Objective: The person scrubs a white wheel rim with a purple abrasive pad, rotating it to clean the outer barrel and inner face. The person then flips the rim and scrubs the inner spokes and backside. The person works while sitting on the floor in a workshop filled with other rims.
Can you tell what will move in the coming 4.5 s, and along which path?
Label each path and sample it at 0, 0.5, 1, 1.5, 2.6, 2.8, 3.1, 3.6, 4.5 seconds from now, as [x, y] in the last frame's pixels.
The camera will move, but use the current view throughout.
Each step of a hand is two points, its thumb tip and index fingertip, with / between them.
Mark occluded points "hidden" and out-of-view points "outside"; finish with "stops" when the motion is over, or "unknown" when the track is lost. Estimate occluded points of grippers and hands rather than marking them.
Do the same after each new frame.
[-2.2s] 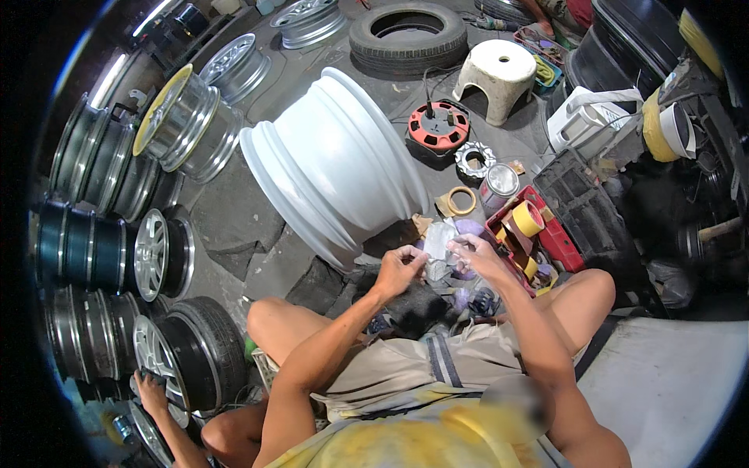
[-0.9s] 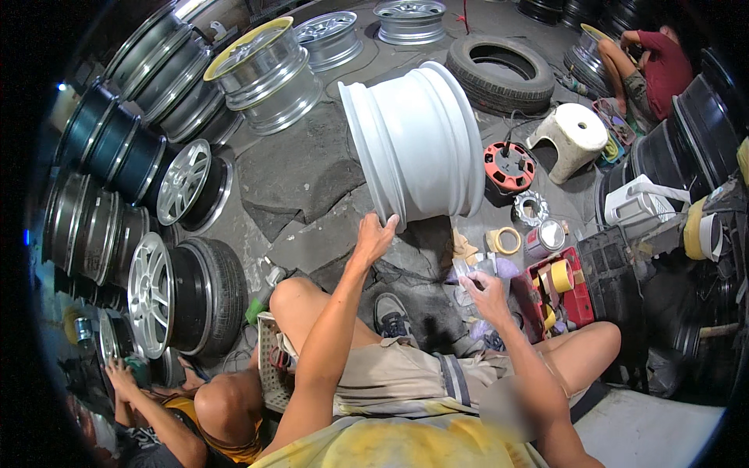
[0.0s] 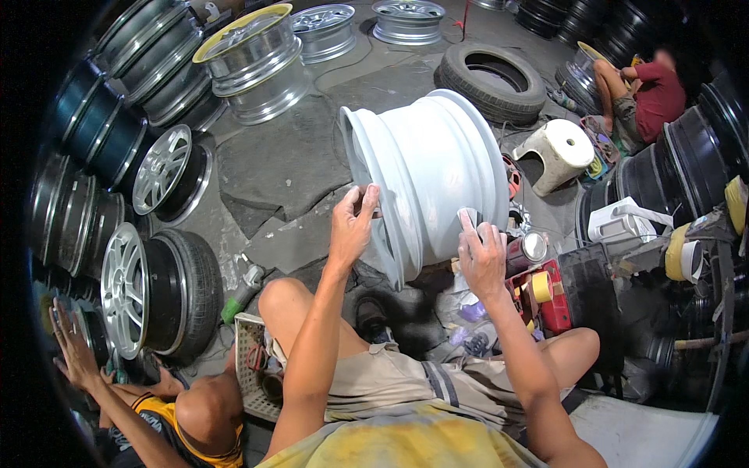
white wheel rim: [424, 181] [425, 182] [424, 182] [432, 189] [437, 195] [435, 195] [434, 193] [442, 191] [429, 191]
pale grey sandpaper piece: [468, 219] [461, 164] [448, 185] [464, 263] [451, 291] [452, 303] [450, 327] [468, 311] [404, 156]
left hand: [375, 187]/[381, 197] [384, 197]/[401, 193] [382, 199]/[414, 207] [388, 218]/[419, 217] [385, 232]/[411, 222] [383, 232]/[405, 221] [366, 226]/[385, 210] [380, 212]/[396, 199] [391, 222]/[393, 234]
right hand: [464, 239]/[465, 211] [467, 180]/[461, 152] [451, 202]/[445, 173] [471, 263]/[480, 262] [455, 291]/[464, 292] [456, 304]/[464, 303] [446, 328]/[453, 324] [466, 313]/[468, 316] [399, 169]/[398, 156]

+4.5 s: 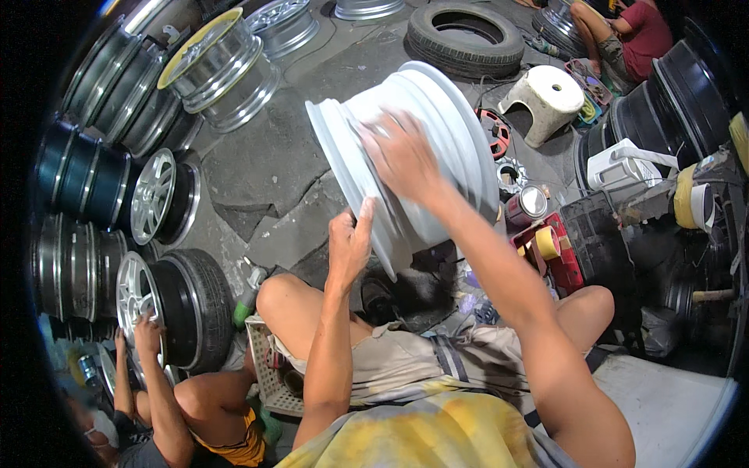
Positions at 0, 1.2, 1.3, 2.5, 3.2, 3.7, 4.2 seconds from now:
white wheel rim: [404, 161] [410, 153] [408, 159] [400, 141] [399, 148] [407, 153] [423, 167]
pale grey sandpaper piece: [372, 130] [404, 188] [392, 176] [402, 223] [372, 176] [348, 148] [323, 104]
left hand: [369, 201]/[376, 213] [349, 161]/[351, 167] [355, 191]/[358, 193] [312, 110]/[332, 111] [313, 148]/[328, 141] [324, 174]/[356, 167] [367, 219]/[385, 222]
right hand: [369, 144]/[366, 131] [399, 190]/[400, 177] [387, 177]/[387, 164] [398, 228]/[397, 213] [372, 189]/[370, 174] [351, 164]/[345, 148] [318, 102]/[326, 111]

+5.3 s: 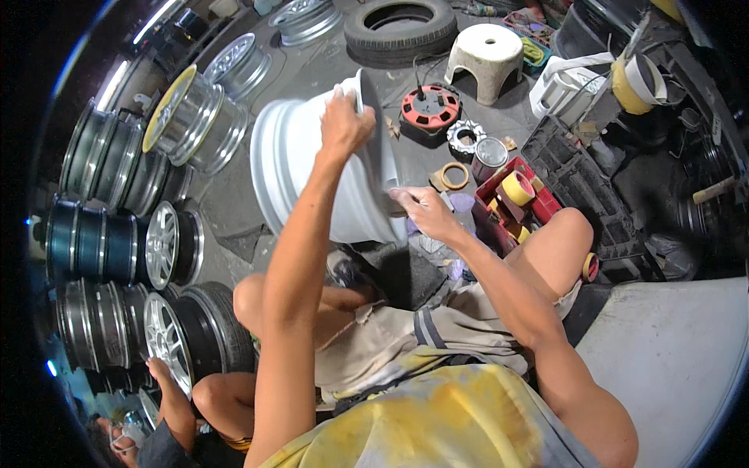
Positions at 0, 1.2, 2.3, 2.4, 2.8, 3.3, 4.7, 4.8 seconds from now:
white wheel rim: [328, 164] [307, 160] [298, 173] [298, 176] [297, 181] [296, 180] [279, 155] [277, 148]
pale grey sandpaper piece: [398, 194] [463, 227] stops
purple abrasive pad: hidden hidden [448, 237] [448, 237] [448, 237] [455, 225] [354, 199] [315, 231]
left hand: [370, 111]/[354, 100] [244, 102]/[239, 107] [228, 123]/[225, 120] [230, 126]/[227, 121] [227, 150]/[216, 139] [241, 130]/[239, 118] [248, 130]/[254, 101] [247, 125]/[252, 100]
right hand: [397, 194]/[391, 197] [455, 249]/[459, 238] [501, 179]/[513, 179] [508, 167]/[516, 170] [447, 232]/[464, 228] [450, 224]/[450, 228] [360, 208]/[362, 208] [324, 236]/[323, 236]

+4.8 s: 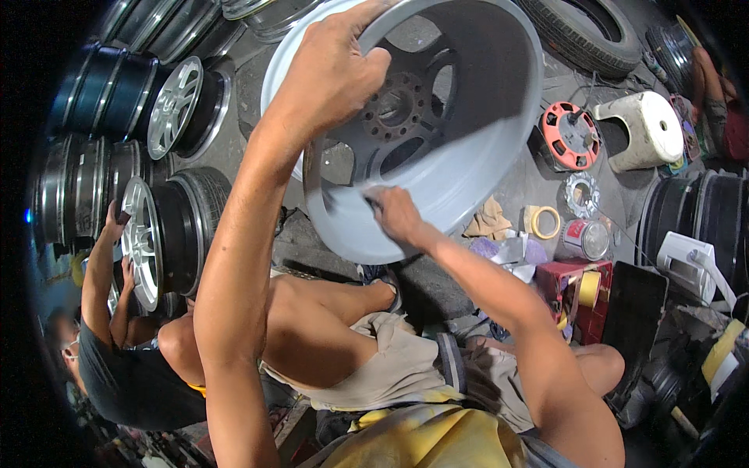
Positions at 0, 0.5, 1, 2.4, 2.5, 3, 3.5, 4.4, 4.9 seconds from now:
white wheel rim: [412, 124] [423, 118] [396, 129] [391, 133] [409, 126] [401, 130] [402, 133] [410, 131] [385, 144]
purple abrasive pad: [371, 194] [394, 175] [435, 147] [382, 181] [370, 186] [338, 198] [332, 198] [434, 181] [460, 148]
left hand: [372, 43]/[409, 2] [394, 38]/[423, 3] [352, 52]/[383, 8] [355, 59]/[378, 15] [364, 55]/[387, 13] [361, 67]/[382, 23] [364, 56]/[398, 12] [370, 57]/[397, 19] [388, 40]/[394, 21]
right hand: [378, 203]/[376, 201] [404, 181]/[402, 181] [434, 158]/[436, 157] [382, 190]/[379, 191] [381, 191]/[378, 190] [361, 199]/[351, 194] [358, 206]/[341, 193] [426, 192]/[419, 178] [467, 178]/[452, 160]

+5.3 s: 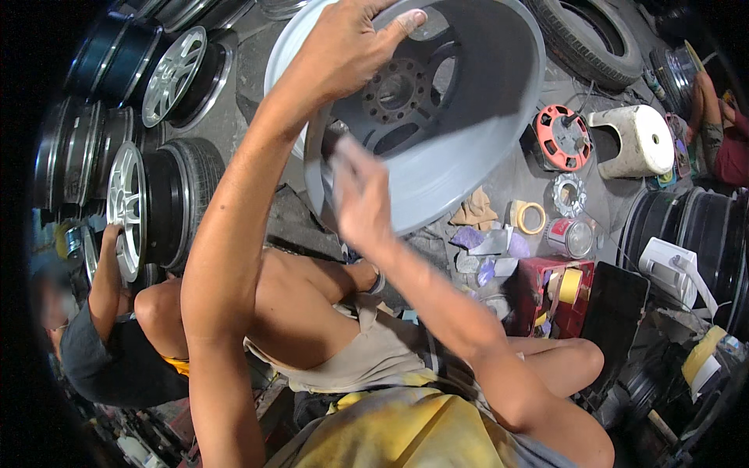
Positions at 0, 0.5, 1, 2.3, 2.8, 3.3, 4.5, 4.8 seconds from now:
white wheel rim: [413, 110] [427, 107] [413, 110] [413, 108] [411, 107] [410, 104] [439, 95] [461, 95]
purple abrasive pad: [338, 142] [488, 175] [468, 165] [348, 202] [332, 179] [339, 152] [459, 198] [545, 78]
left hand: [421, 17]/[425, 6] [424, 5]/outside [415, 2]/[422, 1] [429, 7]/[431, 12] [424, 6]/[425, 8] [424, 8]/[428, 11] [441, 2]/outside [467, 4]/[464, 7]
right hand: [336, 186]/[328, 165] [482, 185]/[473, 165] [462, 197]/[453, 174] [368, 207]/[357, 189] [359, 200]/[344, 178] [344, 186]/[325, 172] [452, 211]/[460, 189] [528, 95]/[541, 73]

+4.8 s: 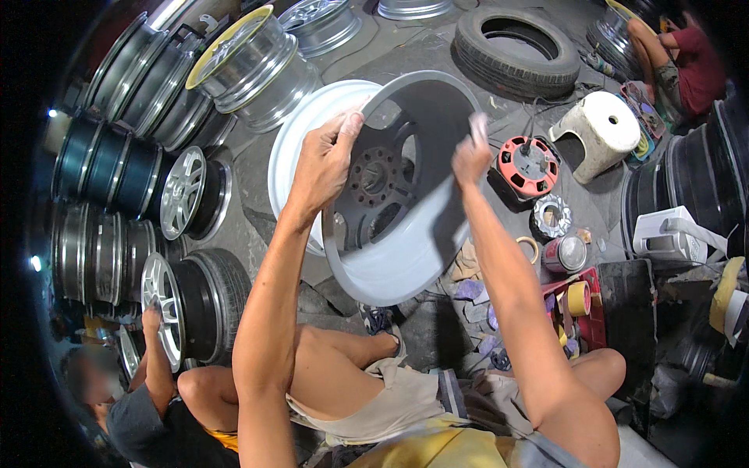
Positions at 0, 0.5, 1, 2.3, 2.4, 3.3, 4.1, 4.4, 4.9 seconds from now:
purple abrasive pad: [477, 124] [469, 101] [364, 285] [319, 207] [354, 283] [486, 281] [320, 190] [304, 201] [311, 162]
left hand: [360, 116]/[368, 112] [333, 112]/[343, 124] [315, 95]/[355, 108] [287, 90]/[356, 106] [314, 97]/[353, 103] [326, 160]/[322, 141] [265, 129]/[319, 126] [252, 133]/[320, 126] [253, 131]/[322, 126]
right hand: [469, 146]/[473, 122] [460, 128]/[458, 100] [385, 308]/[363, 290] [346, 246]/[324, 214] [377, 309]/[355, 285] [468, 289]/[478, 281] [323, 216]/[322, 195] [316, 215]/[309, 196] [318, 189]/[309, 173]

